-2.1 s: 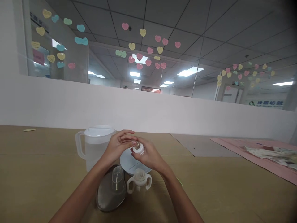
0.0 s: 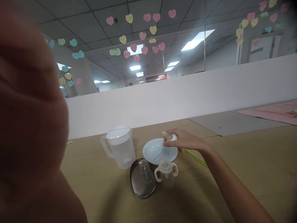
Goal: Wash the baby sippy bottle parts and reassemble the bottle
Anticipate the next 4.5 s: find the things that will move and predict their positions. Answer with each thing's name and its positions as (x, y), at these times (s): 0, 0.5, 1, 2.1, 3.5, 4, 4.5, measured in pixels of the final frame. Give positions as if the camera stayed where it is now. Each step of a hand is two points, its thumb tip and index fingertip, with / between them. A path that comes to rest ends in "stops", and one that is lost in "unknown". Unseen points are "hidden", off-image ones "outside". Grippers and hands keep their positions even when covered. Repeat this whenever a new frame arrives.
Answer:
clear baby bottle with white handles: (167, 173) (167, 173) (166, 176) (166, 177) (162, 175) (163, 178) (162, 177)
white screw collar ring: (172, 138) (169, 144) (165, 166) (164, 168) (161, 166) (163, 169) (161, 168)
clear silicone nipple with straw: (167, 135) (164, 138) (164, 159) (163, 161) (161, 160) stops
right hand: (165, 144)/(165, 142) (161, 139)/(164, 146) (163, 166)/(159, 166) (169, 162)/(163, 156) (165, 169)/(162, 155) (161, 171)/(164, 163) (162, 170)/(165, 164)

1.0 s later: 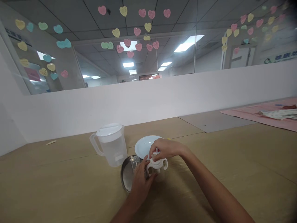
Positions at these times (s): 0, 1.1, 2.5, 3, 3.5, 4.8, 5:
clear dome bottle cap: (135, 165) (135, 165) (135, 165) (135, 165) (135, 165) (152, 158) (152, 158)
left hand: (155, 172)/(149, 157) (151, 173)/(150, 159) (150, 170)/(149, 158) (154, 173)/(152, 159) (152, 174)/(149, 158) (153, 166)/(150, 153) (153, 167)/(150, 153)
right hand: (155, 161)/(151, 161) (161, 157)/(155, 151) (156, 163)/(154, 150) (152, 166)/(156, 158) (154, 165)/(157, 158) (155, 171)/(156, 153) (154, 172)/(156, 153)

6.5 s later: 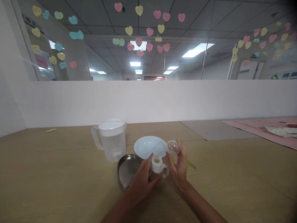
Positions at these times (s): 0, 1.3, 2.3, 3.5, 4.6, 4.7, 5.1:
white screw collar ring: (157, 164) (154, 162) (161, 149) (165, 147) (159, 142) (159, 144) (159, 148)
clear silicone nipple with straw: (157, 158) (154, 156) (163, 142) (170, 147) (165, 142) (166, 143) (166, 148)
clear dome bottle cap: (173, 147) (148, 146) stops
left hand: (159, 177)/(154, 154) (155, 173)/(153, 155) (156, 174)/(150, 154) (158, 147)/(160, 143) (162, 147)/(164, 139) (163, 149)/(164, 141) (162, 153)/(163, 150)
right hand: (167, 156)/(175, 144) (154, 164)/(153, 158) (162, 153)/(161, 144) (164, 151)/(168, 144) (161, 145)/(162, 139) (164, 144)/(163, 140) (164, 146)/(162, 145)

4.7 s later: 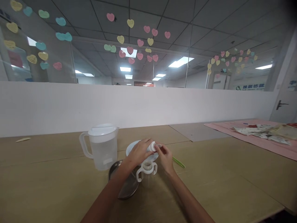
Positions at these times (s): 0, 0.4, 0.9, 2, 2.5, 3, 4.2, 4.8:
translucent lidded pitcher: (104, 147) (104, 147) (104, 147) (104, 147) (105, 147) (112, 139) (118, 133) (125, 138)
white screw collar ring: (152, 147) (152, 151) (147, 147) (139, 158) stops
clear silicone nipple with straw: (158, 146) (158, 151) (159, 148) (148, 154) stops
left hand: (155, 152)/(156, 144) (155, 155)/(155, 153) (148, 148)/(150, 149) (101, 125)/(100, 129) (94, 128)/(79, 131) (118, 127)/(111, 116) (129, 130)/(126, 117) (135, 137)/(137, 124)
right hand: (156, 147)/(155, 144) (156, 148)/(154, 148) (160, 146)/(156, 148) (163, 147)/(163, 155) (170, 148)/(166, 154) (166, 149)/(163, 158) (160, 155)/(159, 163) (159, 156)/(159, 164)

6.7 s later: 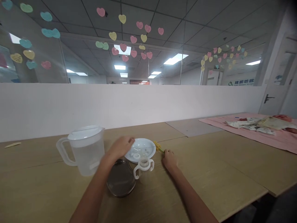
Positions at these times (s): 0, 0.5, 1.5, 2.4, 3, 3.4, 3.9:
clear silicone nipple with straw: (145, 152) (144, 151) (142, 153) (138, 135) (139, 132) (129, 127) hidden
yellow sponge brush with green handle: (163, 152) (161, 152) (163, 149) (154, 144) (158, 142) (152, 153) (156, 149)
left hand: (135, 141)/(136, 142) (140, 153)/(144, 149) (137, 151)/(140, 151) (141, 137)/(141, 137) (137, 132)/(142, 134) (127, 129)/(132, 132) unknown
right hand: (167, 157)/(165, 154) (164, 158)/(162, 154) (166, 155)/(164, 149) (158, 147)/(155, 147) (162, 147)/(159, 147) (157, 150)/(157, 156) (161, 147)/(161, 155)

